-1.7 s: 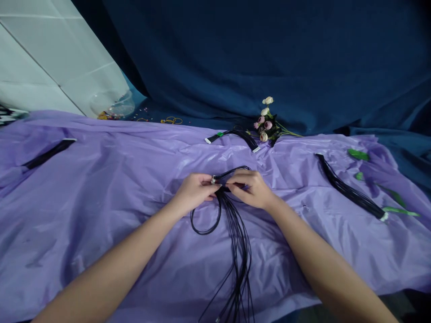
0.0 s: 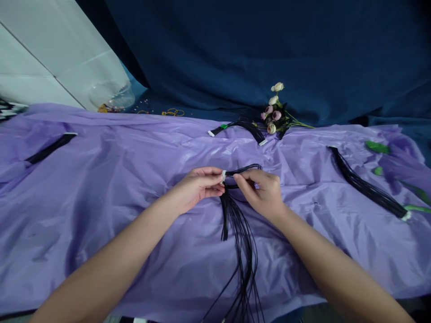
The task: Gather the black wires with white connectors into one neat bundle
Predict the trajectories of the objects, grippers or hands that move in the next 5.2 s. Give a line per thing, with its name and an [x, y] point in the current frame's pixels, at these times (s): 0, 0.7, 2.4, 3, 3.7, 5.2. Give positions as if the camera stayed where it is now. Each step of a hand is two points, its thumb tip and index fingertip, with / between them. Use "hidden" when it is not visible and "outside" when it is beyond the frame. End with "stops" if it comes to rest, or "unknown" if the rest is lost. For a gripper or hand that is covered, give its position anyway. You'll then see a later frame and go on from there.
black wire bundle with white connectors: [233, 209] [233, 210] [225, 204] [218, 212] [225, 213] [225, 215]
right hand: [237, 178]/[237, 184] [233, 180]/[233, 178] [220, 207]/[218, 206] [218, 206]/[213, 203] [219, 206]/[218, 211] [223, 198]/[223, 195]

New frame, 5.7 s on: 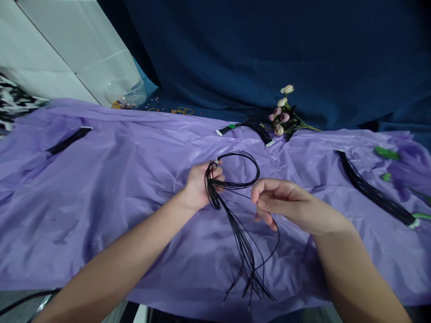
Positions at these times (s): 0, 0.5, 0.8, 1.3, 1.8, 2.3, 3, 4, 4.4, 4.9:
black wire bundle with white connectors: [225, 205] [224, 203] [223, 202] [228, 203] [231, 208] [231, 208] [231, 209] [224, 207] [230, 210] [230, 212]
left hand: [218, 166]/[220, 164] [217, 163]/[219, 162] [218, 165]/[219, 163] [223, 163]/[225, 165] [228, 165]/[226, 171] [226, 165]/[227, 170] [226, 166]/[227, 169] [226, 163]/[228, 168] [231, 167]/[232, 171] [236, 172]/[233, 176]
right hand: [259, 203]/[254, 204] [274, 211]/[271, 220] [312, 163]/[297, 161] [318, 158]/[296, 144] [291, 171]/[284, 171] [238, 207]/[240, 200] [239, 192]/[242, 195] [310, 153]/[288, 153] [261, 178]/[260, 183] [250, 180]/[248, 182]

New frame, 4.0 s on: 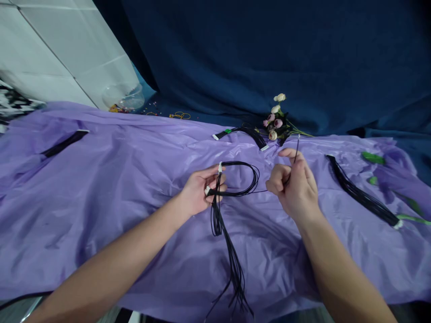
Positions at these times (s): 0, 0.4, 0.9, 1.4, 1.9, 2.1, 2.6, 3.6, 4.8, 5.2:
black wire bundle with white connectors: [218, 210] [224, 213] [224, 215] [226, 215] [225, 215] [225, 215] [225, 216] [225, 217] [225, 214] [225, 211]
left hand: [222, 167]/[223, 171] [226, 170]/[227, 175] [230, 175]/[227, 180] [231, 177]/[228, 182] [232, 177]/[230, 182] [232, 176]/[230, 182] [233, 176]/[230, 182] [232, 175]/[231, 181] [227, 170]/[227, 175] [220, 167]/[222, 170]
right hand: [298, 158]/[279, 158] [254, 182]/[253, 187] [243, 184]/[243, 185] [243, 184]/[242, 187] [242, 187]/[242, 186] [244, 188]/[243, 188] [244, 188]/[243, 187] [245, 188]/[244, 187] [252, 180]/[252, 169] [232, 196]/[226, 194]

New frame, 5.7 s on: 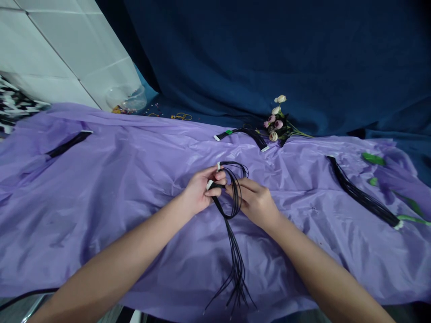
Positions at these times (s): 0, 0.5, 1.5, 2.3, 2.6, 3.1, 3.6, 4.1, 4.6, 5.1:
black wire bundle with white connectors: [226, 210] [227, 206] [217, 206] [217, 207] [217, 208] [221, 207] [227, 209] [218, 208] [221, 207] [225, 213]
left hand: [220, 167]/[221, 169] [216, 164]/[216, 165] [214, 166]/[217, 167] [215, 164]/[220, 168] [215, 165]/[218, 170] [216, 165]/[220, 168] [217, 165]/[221, 170] [217, 166]/[217, 169] [221, 167]/[221, 173] [228, 172]/[229, 176]
right hand: [232, 192]/[227, 191] [225, 201]/[225, 205] [215, 204]/[219, 212] [223, 206]/[221, 207] [226, 208]/[225, 213] [228, 202]/[228, 206] [245, 193]/[240, 193] [289, 167]/[271, 166] [286, 177]/[285, 167] [249, 185]/[247, 187]

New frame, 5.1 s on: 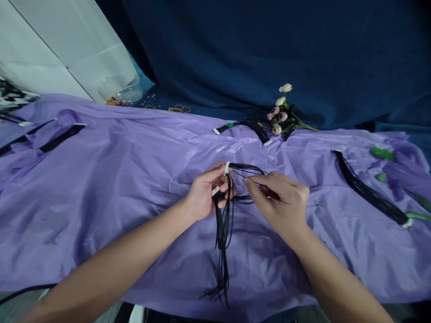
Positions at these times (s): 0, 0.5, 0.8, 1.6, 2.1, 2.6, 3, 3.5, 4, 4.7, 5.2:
left hand: [228, 167]/[229, 172] [230, 169]/[229, 175] [230, 168]/[229, 175] [236, 175]/[237, 180] [236, 173]/[235, 180] [221, 163]/[224, 167] [220, 161]/[222, 166] [221, 163]/[224, 167] [221, 163]/[224, 167] [218, 162]/[220, 165] [213, 161]/[212, 163]
right hand: [251, 182]/[249, 184] [252, 182]/[250, 187] [253, 182]/[250, 186] [248, 186]/[242, 178] [247, 184]/[241, 177] [244, 190]/[242, 188] [224, 201]/[222, 205] [221, 199]/[224, 202] [225, 193]/[228, 196] [230, 194]/[234, 194] [283, 172]/[276, 169]

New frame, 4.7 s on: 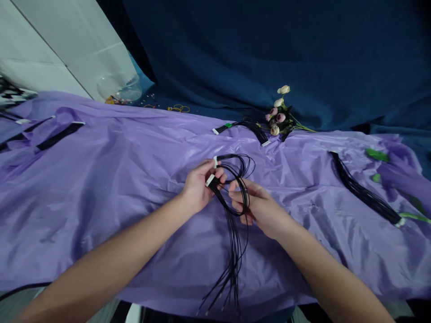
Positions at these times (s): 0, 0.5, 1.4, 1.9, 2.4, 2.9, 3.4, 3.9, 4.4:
black wire bundle with white connectors: [228, 205] [223, 202] [226, 208] [226, 211] [226, 211] [227, 214] [226, 211] [225, 205] [225, 205]
left hand: [217, 161]/[219, 165] [211, 161]/[211, 163] [224, 165]/[225, 168] [230, 171]/[228, 177] [230, 171]/[228, 177] [234, 174]/[230, 181] [230, 170]/[231, 175] [217, 159]/[220, 162] [218, 158]/[221, 162]
right hand: [228, 193]/[232, 193] [280, 171]/[274, 169] [264, 170]/[266, 175] [245, 181]/[245, 186] [247, 184]/[244, 183] [242, 184]/[240, 181] [246, 179]/[245, 171] [225, 200]/[223, 201] [220, 199]/[222, 202]

